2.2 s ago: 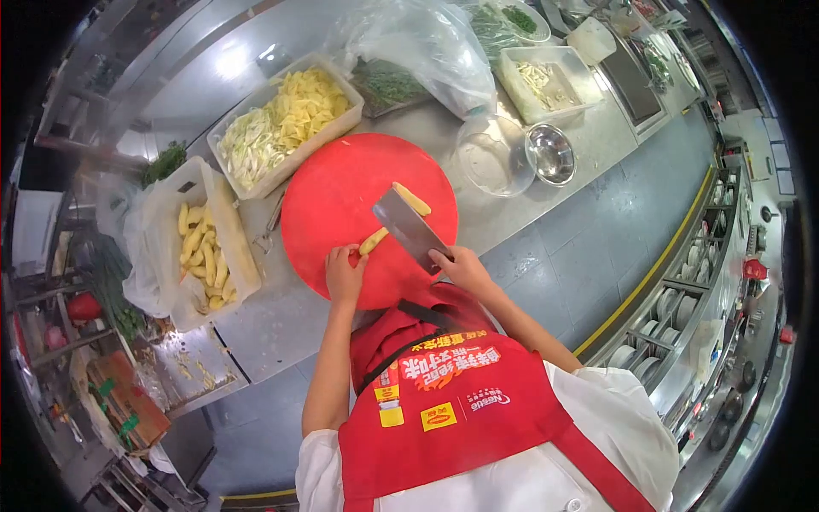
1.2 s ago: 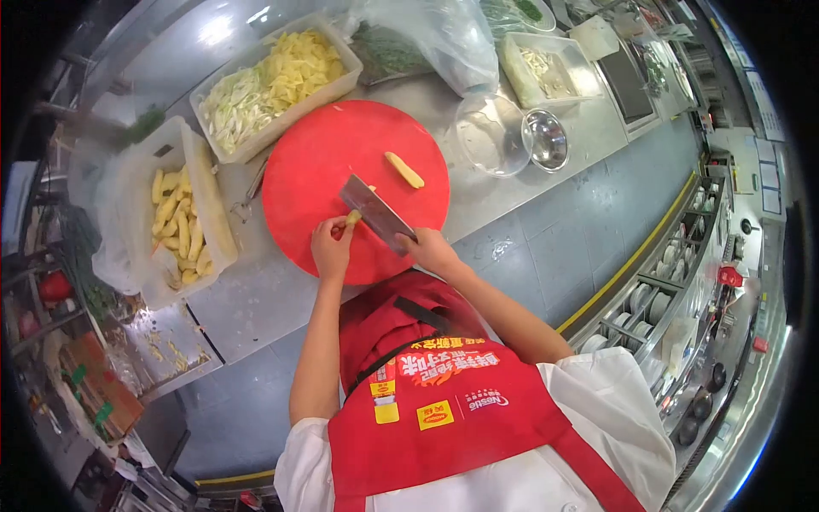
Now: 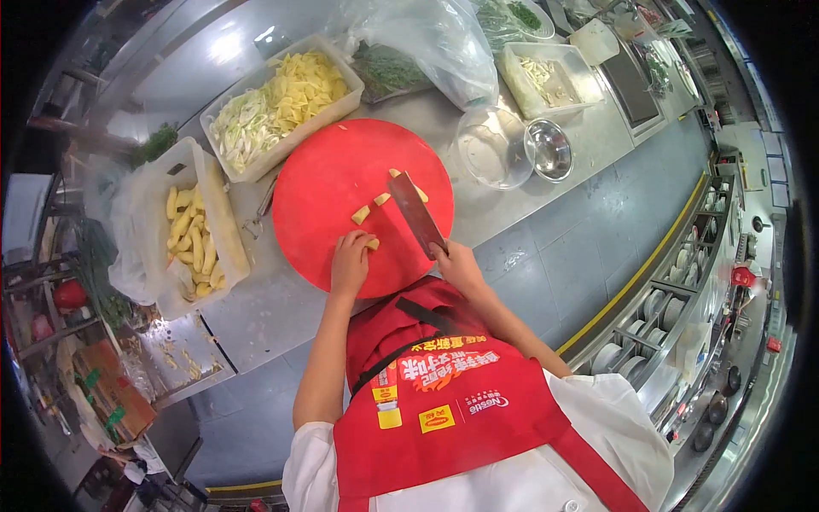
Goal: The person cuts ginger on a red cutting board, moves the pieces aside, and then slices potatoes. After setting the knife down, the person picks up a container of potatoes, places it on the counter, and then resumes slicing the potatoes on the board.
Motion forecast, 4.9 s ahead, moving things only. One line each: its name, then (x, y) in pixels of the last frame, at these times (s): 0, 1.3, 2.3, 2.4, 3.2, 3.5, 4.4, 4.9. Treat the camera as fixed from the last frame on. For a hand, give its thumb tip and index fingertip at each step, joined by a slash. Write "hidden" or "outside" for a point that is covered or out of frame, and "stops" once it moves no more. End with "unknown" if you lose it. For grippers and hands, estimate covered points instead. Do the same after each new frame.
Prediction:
cleaver with brown wooden handle: (417, 215) (392, 245) (381, 237) stops
right hand: (432, 247)/(433, 248) (419, 277)/(419, 269) (407, 274)/(407, 264) stops

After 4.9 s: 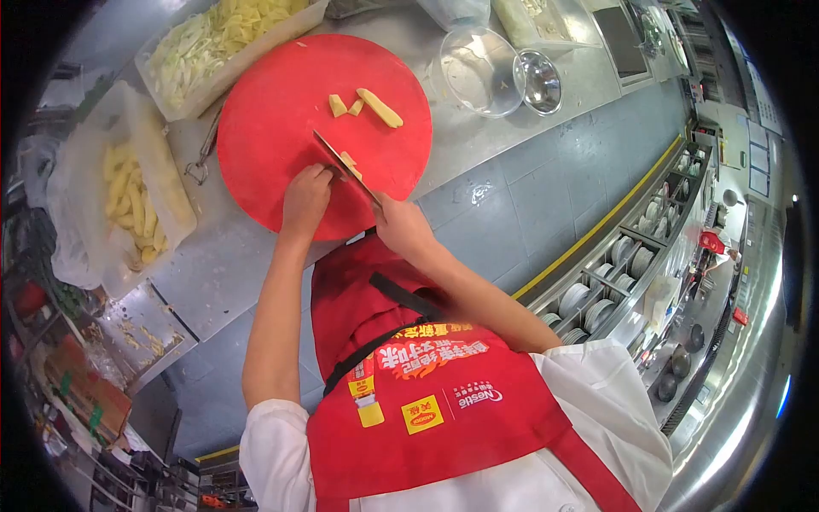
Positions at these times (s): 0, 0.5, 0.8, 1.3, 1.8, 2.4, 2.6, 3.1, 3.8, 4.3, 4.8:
cleaver with brown wooden handle: (347, 169) (344, 171) (355, 180) (342, 165) (353, 179) (351, 167) (349, 167) (358, 163) (360, 161) (358, 179) (349, 193)
left hand: (326, 183)/(335, 172) (326, 184)/(333, 174) (329, 183)/(334, 171) (326, 185)/(330, 174) (326, 183)/(333, 170) (331, 186)/(331, 173) (339, 182)/(332, 165) (334, 181)/(336, 174) (313, 177)/(306, 171) (327, 201)/(325, 192) (320, 198)/(318, 189)
right hand: (375, 208)/(375, 197) (376, 210)/(376, 198) (388, 220)/(386, 206) (370, 207)/(370, 195) (381, 221)/(381, 209) (377, 207)/(378, 200) (375, 207)/(376, 200) (392, 209)/(392, 204) (388, 194)/(396, 202) (384, 209)/(390, 203) (382, 225)/(382, 217)

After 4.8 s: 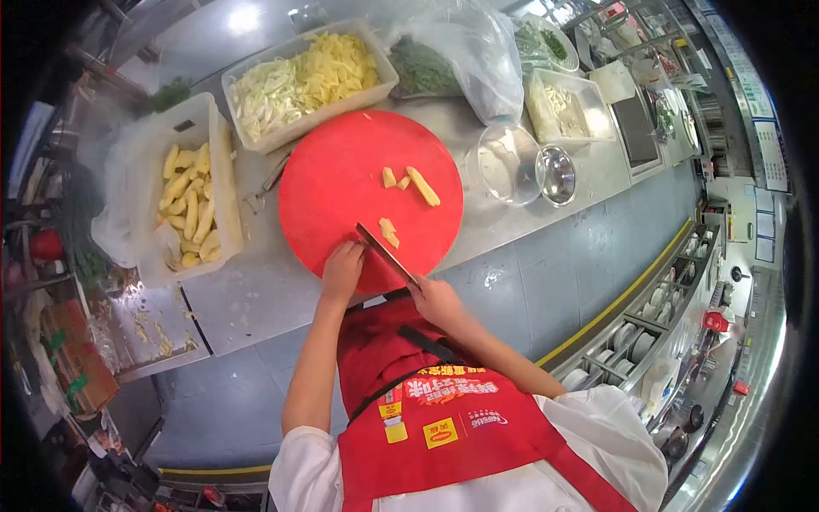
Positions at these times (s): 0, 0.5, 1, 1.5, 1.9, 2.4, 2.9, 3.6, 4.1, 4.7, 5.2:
cleaver with brown wooden handle: (388, 255) (375, 247) (377, 210) stops
cleaver with black handle: hidden hidden hidden hidden hidden hidden hidden (49, 233) (100, 414) (144, 482) (111, 455)
white plastic bag: (118, 205) (118, 205) (118, 205) (120, 203) (153, 195) (141, 220) (157, 242) (131, 255) (133, 268) stops
left hand: (362, 254)/(362, 246) (362, 253)/(362, 245) (315, 280)/(311, 276) (86, 237)/(77, 235) (125, 247)/(128, 241) (129, 292)/(132, 287) (157, 318)/(161, 313) (154, 356)/(140, 337) (293, 473)/(294, 475) (224, 484)/(226, 480) (223, 482)/(229, 481)
right hand: (412, 287)/(412, 280) (400, 277)/(401, 271) (400, 238)/(407, 218) (310, 251)/(305, 235) (109, 193)/(103, 189) (115, 167)/(123, 150) (135, 167)/(144, 158) (71, 272)/(80, 275) (136, 439)/(142, 438) (163, 491)/(168, 491) (119, 461)/(124, 456)

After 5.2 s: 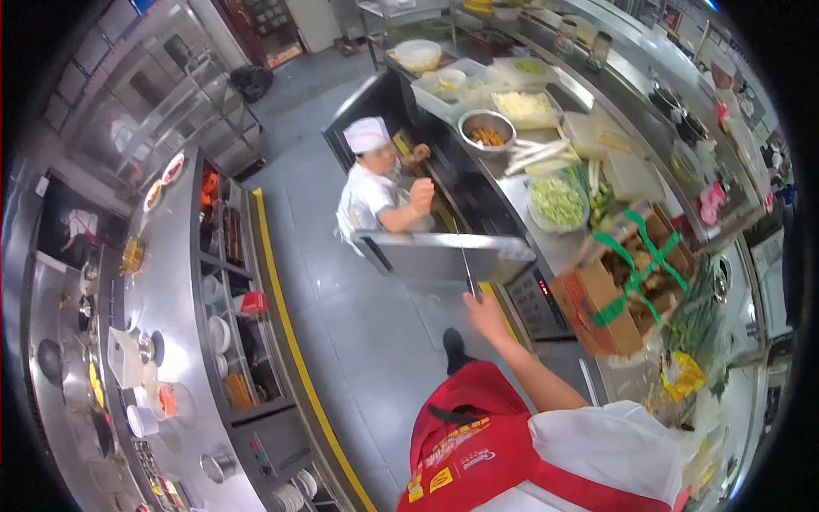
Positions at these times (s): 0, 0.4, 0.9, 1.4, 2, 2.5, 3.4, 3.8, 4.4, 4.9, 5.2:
left hand: (411, 460)/(414, 467) (373, 392)/(379, 399) (308, 319)/(312, 326) (381, 308)/(372, 309) (504, 423)/(499, 412) outside outside unknown
right hand: (466, 296)/(473, 312) (429, 247)/(436, 261) (409, 196)/(411, 203) (449, 432)/(444, 431) (460, 474)/(455, 471) outside outside unknown

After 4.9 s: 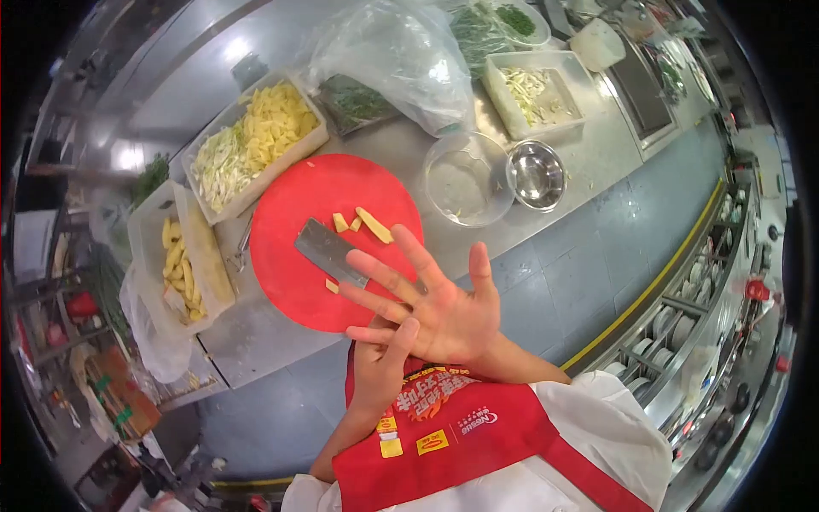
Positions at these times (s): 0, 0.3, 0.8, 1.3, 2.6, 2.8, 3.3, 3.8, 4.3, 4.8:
cleaver with brown wooden handle: (333, 253) (333, 253) (336, 257) (371, 245) (354, 258) (357, 261) (352, 256) (344, 265) (344, 266) (352, 267)
short peeled ginger chunk: (340, 223) (340, 223) (340, 223) (340, 223) (294, 251) (301, 254) (317, 260) (334, 267) stops
left hand: (409, 323)/(408, 296) (343, 301)/(358, 303) (337, 296)/(323, 283) (333, 284)/(324, 279) (293, 251)/(290, 245) (326, 270)/(325, 261) (327, 269)/(329, 264) (325, 271)/(329, 267) (334, 267)/(331, 267) (332, 265)/(334, 263)
right hand: (478, 240)/(389, 225) (437, 243)/(365, 245) (380, 282)/(389, 261) (402, 293)/(409, 280) (381, 290)/(393, 289) (379, 294)/(390, 288) (369, 288)/(380, 277) (365, 298)/(373, 288) (363, 301)/(371, 295) (369, 300)/(376, 290)

